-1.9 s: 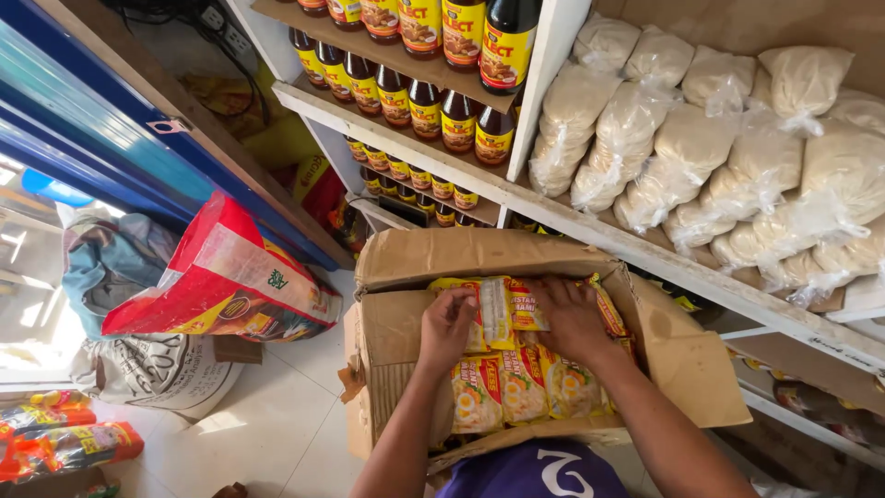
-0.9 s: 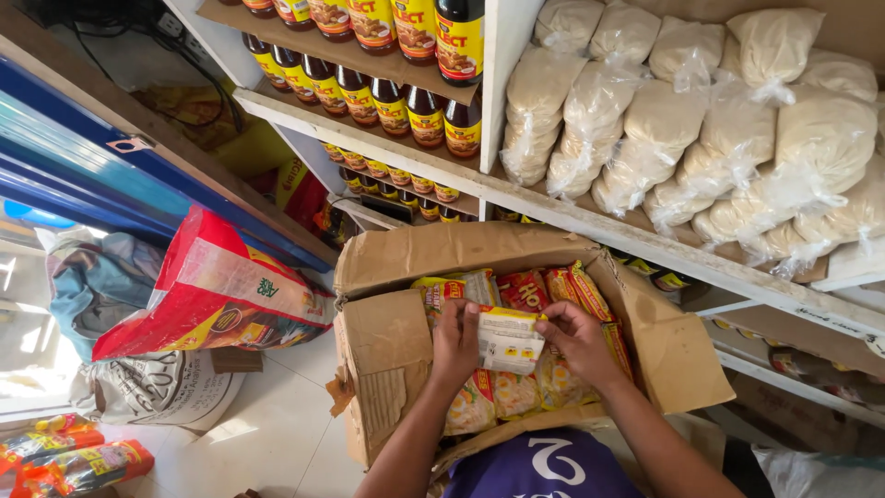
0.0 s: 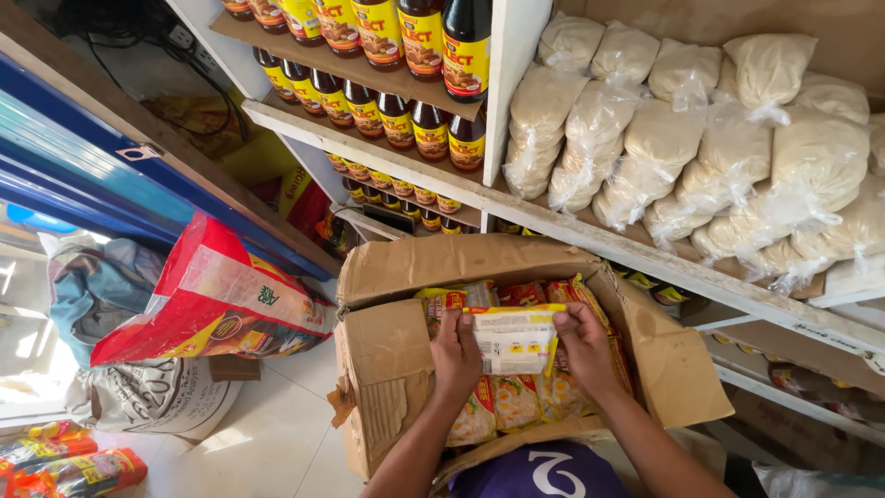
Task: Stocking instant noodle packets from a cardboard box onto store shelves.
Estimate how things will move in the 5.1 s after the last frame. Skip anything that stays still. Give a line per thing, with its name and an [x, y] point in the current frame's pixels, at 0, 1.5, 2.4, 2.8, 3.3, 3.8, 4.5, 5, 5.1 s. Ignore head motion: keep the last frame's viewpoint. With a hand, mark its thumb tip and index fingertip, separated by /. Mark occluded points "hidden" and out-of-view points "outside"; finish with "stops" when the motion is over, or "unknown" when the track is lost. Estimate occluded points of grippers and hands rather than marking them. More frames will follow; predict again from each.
yellow instant noodle packet: [514, 340] [521, 330] [536, 324] [527, 339] [527, 344] [510, 331] [540, 311] [505, 339] [498, 333]
left hand: [465, 315]/[474, 321] [484, 318]/[499, 336] [509, 345]/[504, 367] [484, 323]/[495, 344] [479, 324]/[490, 341] [458, 314]/[470, 332] [493, 330]/[490, 329] [501, 355]/[502, 323] [508, 356]/[498, 321]
right hand: [560, 312]/[554, 315] [544, 327]/[544, 312] [579, 303]/[570, 314] [571, 308]/[564, 321] [573, 312]/[569, 322] [549, 330]/[547, 335] [586, 313]/[587, 322] [586, 342]/[532, 348] [579, 349]/[528, 351]

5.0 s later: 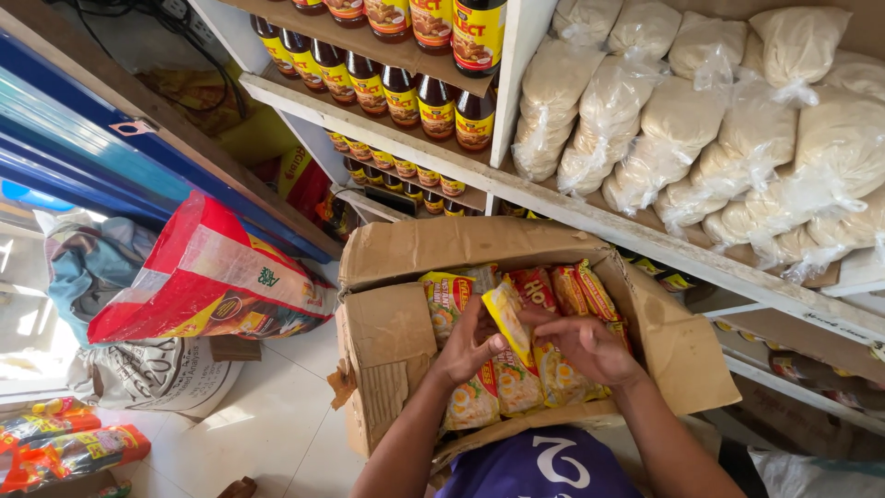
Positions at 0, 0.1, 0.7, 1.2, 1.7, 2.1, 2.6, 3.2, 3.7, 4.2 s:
yellow instant noodle packet: [509, 321] [501, 315] [509, 299] [516, 306] [524, 319] [527, 327] [519, 305] [533, 316] [522, 301] [684, 216]
left hand: [505, 336]/[505, 305] [512, 338]/[502, 303] [484, 319]/[488, 300] [505, 319]/[497, 315] [514, 338]/[512, 311] [505, 327]/[500, 304] [518, 336]/[513, 307] [499, 315]/[499, 308] [508, 331]/[498, 282] [683, 267]/[698, 201]
right hand: [591, 324]/[536, 330] [584, 331]/[532, 333] [551, 311]/[549, 300] [553, 318]/[564, 323] [562, 302]/[561, 310] [559, 302]/[558, 302] [551, 318]/[549, 290] [557, 304]/[568, 288] [527, 331]/[554, 280] [631, 282]/[723, 165]

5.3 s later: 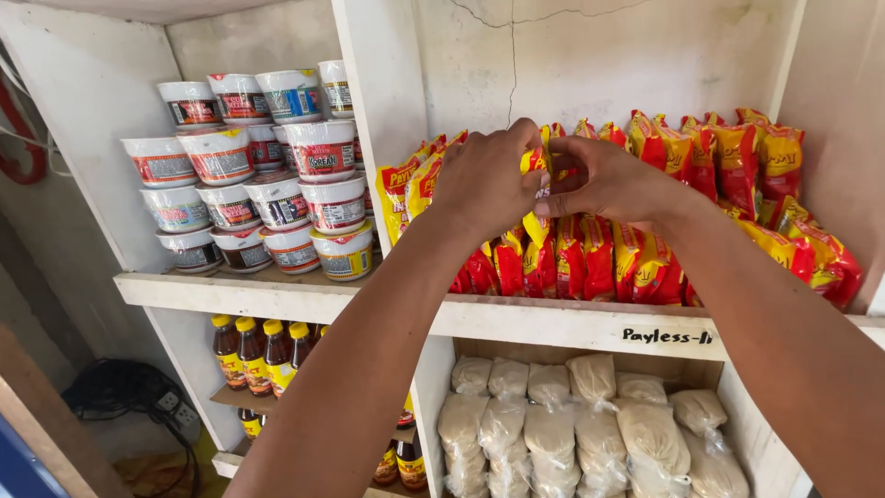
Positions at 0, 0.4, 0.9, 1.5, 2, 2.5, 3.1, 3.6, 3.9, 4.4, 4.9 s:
left hand: [535, 176]/[533, 151] [536, 184]/[539, 153] [536, 195]/[535, 155] [530, 195]/[529, 159] [532, 174]/[520, 148] [442, 482]/[448, 424] outside outside outside outside outside
right hand: [531, 221]/[538, 151] [532, 224]/[533, 151] [537, 228]/[535, 170] [533, 219]/[535, 155] [541, 228]/[541, 154] [709, 468]/[670, 430] outside outside outside outside outside

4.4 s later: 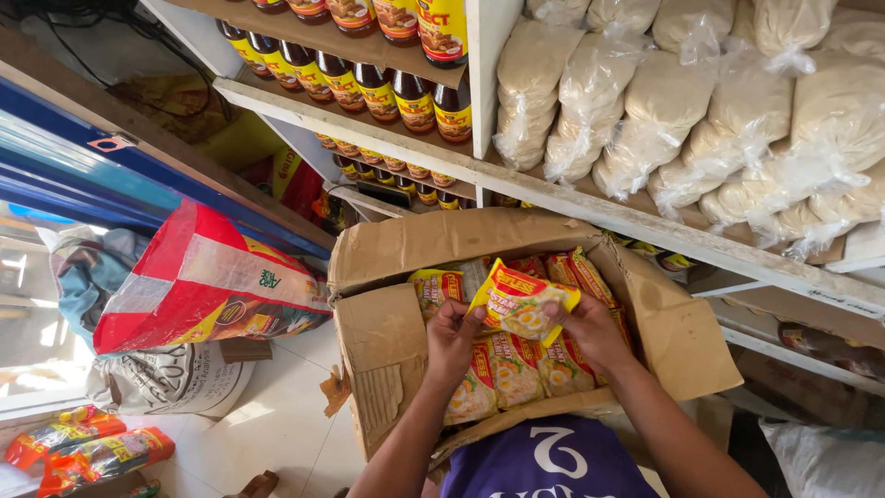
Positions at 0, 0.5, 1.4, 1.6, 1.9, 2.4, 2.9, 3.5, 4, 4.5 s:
yellow instant noodle packet: [523, 302] [515, 323] [523, 318] [521, 318] [521, 321] [511, 316] [541, 289] [526, 288] [524, 303] [523, 338]
left hand: [481, 309]/[475, 315] [478, 306]/[486, 322] [475, 307]/[487, 312] [469, 306]/[481, 314] [468, 304]/[479, 318] [466, 304]/[488, 316] [502, 314]/[485, 287] [503, 311]/[504, 307] [493, 310]/[499, 311] [487, 309]/[493, 313]
right hand: [548, 310]/[545, 301] [551, 310]/[541, 310] [572, 287]/[560, 308] [568, 291]/[562, 303] [571, 289]/[563, 304] [527, 361]/[545, 296] [550, 313]/[564, 282] [582, 277]/[571, 277] [574, 282]/[570, 284] [559, 293]/[558, 293]

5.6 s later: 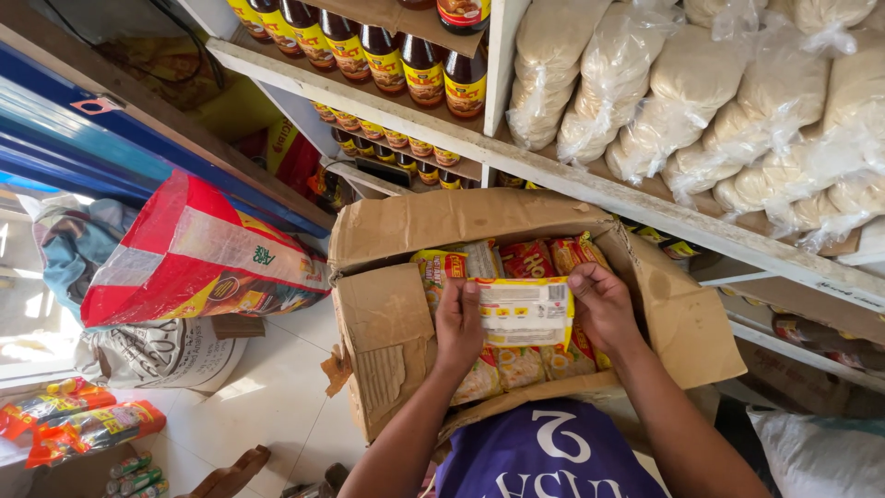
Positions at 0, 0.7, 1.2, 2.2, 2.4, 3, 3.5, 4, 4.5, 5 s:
yellow instant noodle packet: [523, 313] [544, 287] [512, 286] [515, 287] [537, 286] hidden hidden hidden hidden hidden
left hand: [470, 284]/[481, 295] [453, 278]/[470, 281] [496, 291]/[493, 278] [499, 293]/[495, 276] [523, 307]/[523, 256] unknown
right hand: [571, 275]/[569, 279] [590, 283]/[590, 294] [607, 290]/[536, 286] [560, 291]/[555, 277] [587, 284]/[582, 264] unknown

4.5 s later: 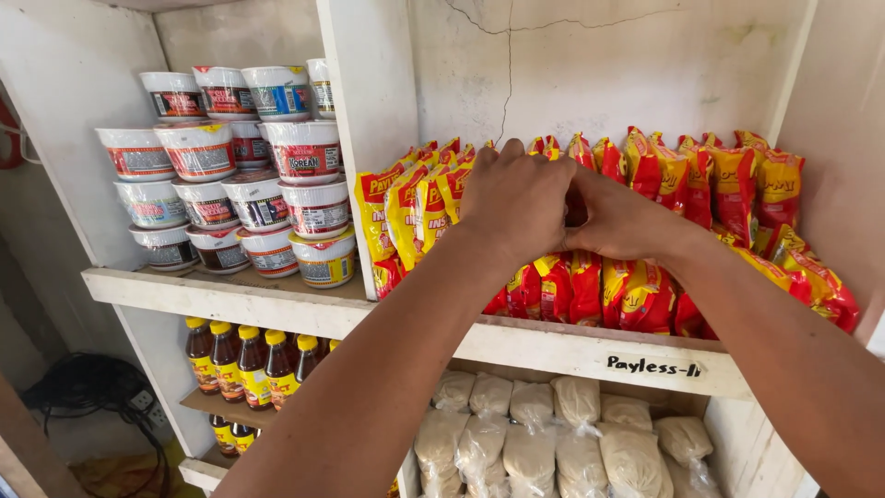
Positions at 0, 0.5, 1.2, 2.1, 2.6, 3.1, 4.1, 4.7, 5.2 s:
yellow instant noodle packet: [568, 205] [561, 186] hidden hidden hidden hidden hidden hidden hidden
left hand: [573, 227]/[555, 183] [551, 186]/[539, 166] outside outside outside outside outside outside outside
right hand: [543, 252]/[541, 197] [582, 245]/[552, 174] outside outside outside outside outside outside outside

